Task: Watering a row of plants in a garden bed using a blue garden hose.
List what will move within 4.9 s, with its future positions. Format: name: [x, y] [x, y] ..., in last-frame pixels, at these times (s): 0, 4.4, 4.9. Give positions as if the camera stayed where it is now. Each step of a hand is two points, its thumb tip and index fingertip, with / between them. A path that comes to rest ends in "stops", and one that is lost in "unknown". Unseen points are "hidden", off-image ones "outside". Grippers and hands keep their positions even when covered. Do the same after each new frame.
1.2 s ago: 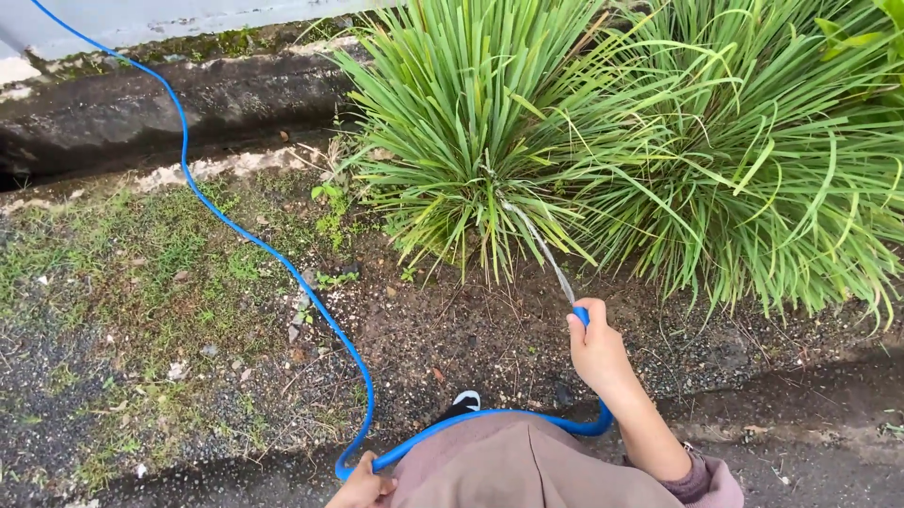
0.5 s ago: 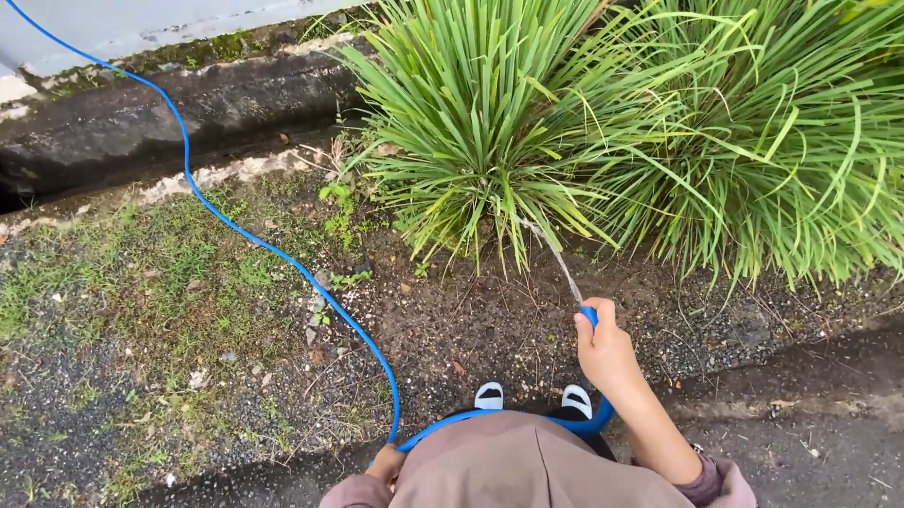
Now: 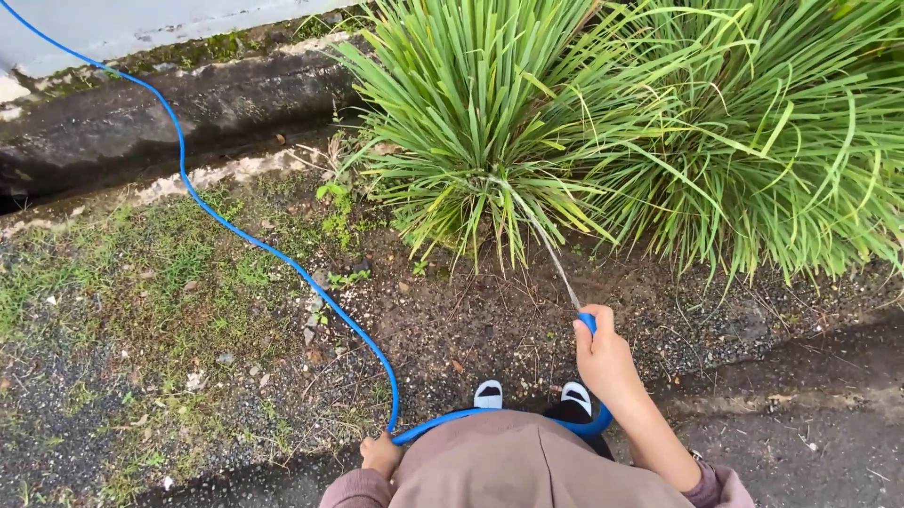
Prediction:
blue garden hose: [441, 421] [799, 401] [863, 411]
right hand: [579, 325]/[582, 318] [817, 301]/[814, 298] [882, 309]/[877, 307]

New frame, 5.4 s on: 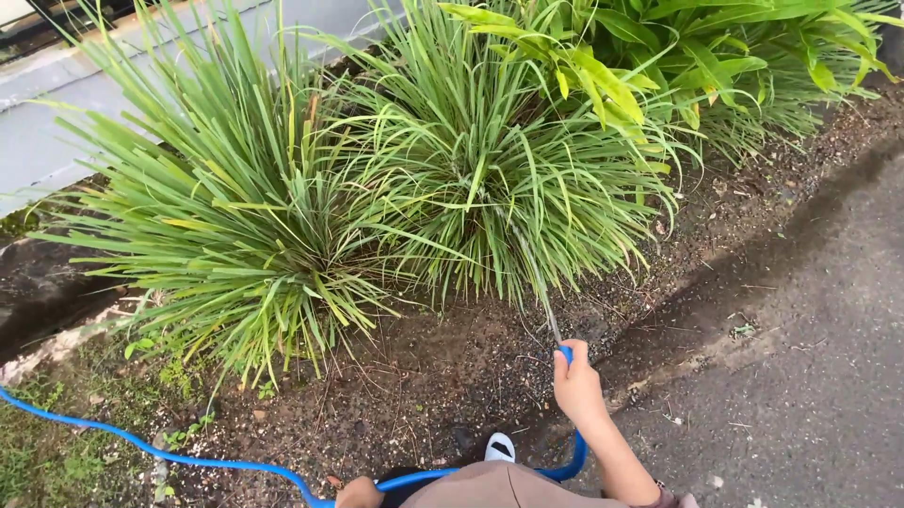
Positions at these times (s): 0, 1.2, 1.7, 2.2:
blue garden hose: [578, 460] [529, 451] [512, 447] [522, 454]
right hand: [559, 355]/[562, 350] [533, 339]/[542, 328] [520, 324]/[514, 357] [524, 342]/[522, 366]

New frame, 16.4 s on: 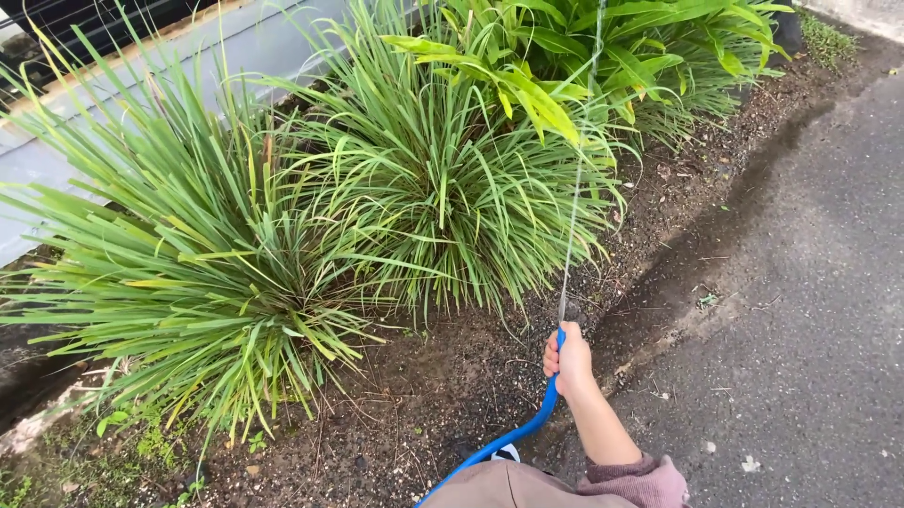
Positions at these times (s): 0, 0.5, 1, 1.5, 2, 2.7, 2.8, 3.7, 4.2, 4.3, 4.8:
blue garden hose: [540, 419] [559, 396] [529, 380] [488, 366] [483, 386] [508, 390] [520, 383] [560, 369] [565, 377] [566, 378] [574, 380]
right hand: [562, 321]/[555, 346] [585, 297]/[584, 324] [568, 247]/[580, 270] [536, 218]/[541, 241] [514, 244]/[515, 266] [523, 252]/[520, 244] [520, 257]/[519, 250] [582, 245]/[582, 243] [558, 258]/[558, 257] [564, 257]/[563, 257] [577, 261]/[575, 260]

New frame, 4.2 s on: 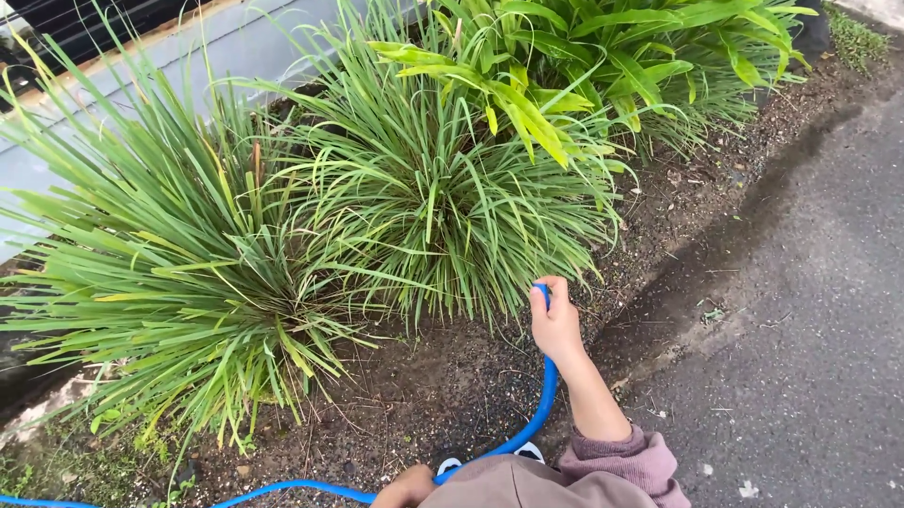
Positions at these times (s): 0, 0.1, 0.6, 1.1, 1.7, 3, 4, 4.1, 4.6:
blue garden hose: [541, 413] [542, 415] [550, 418] [552, 420] [555, 420] [552, 419] [554, 420] stops
right hand: [535, 290]/[536, 288] [541, 289]/[542, 287] [555, 294]/[554, 292] [555, 298]/[555, 296] [571, 299]/[571, 297] [581, 300]/[585, 297] [588, 305]/[591, 300] stops

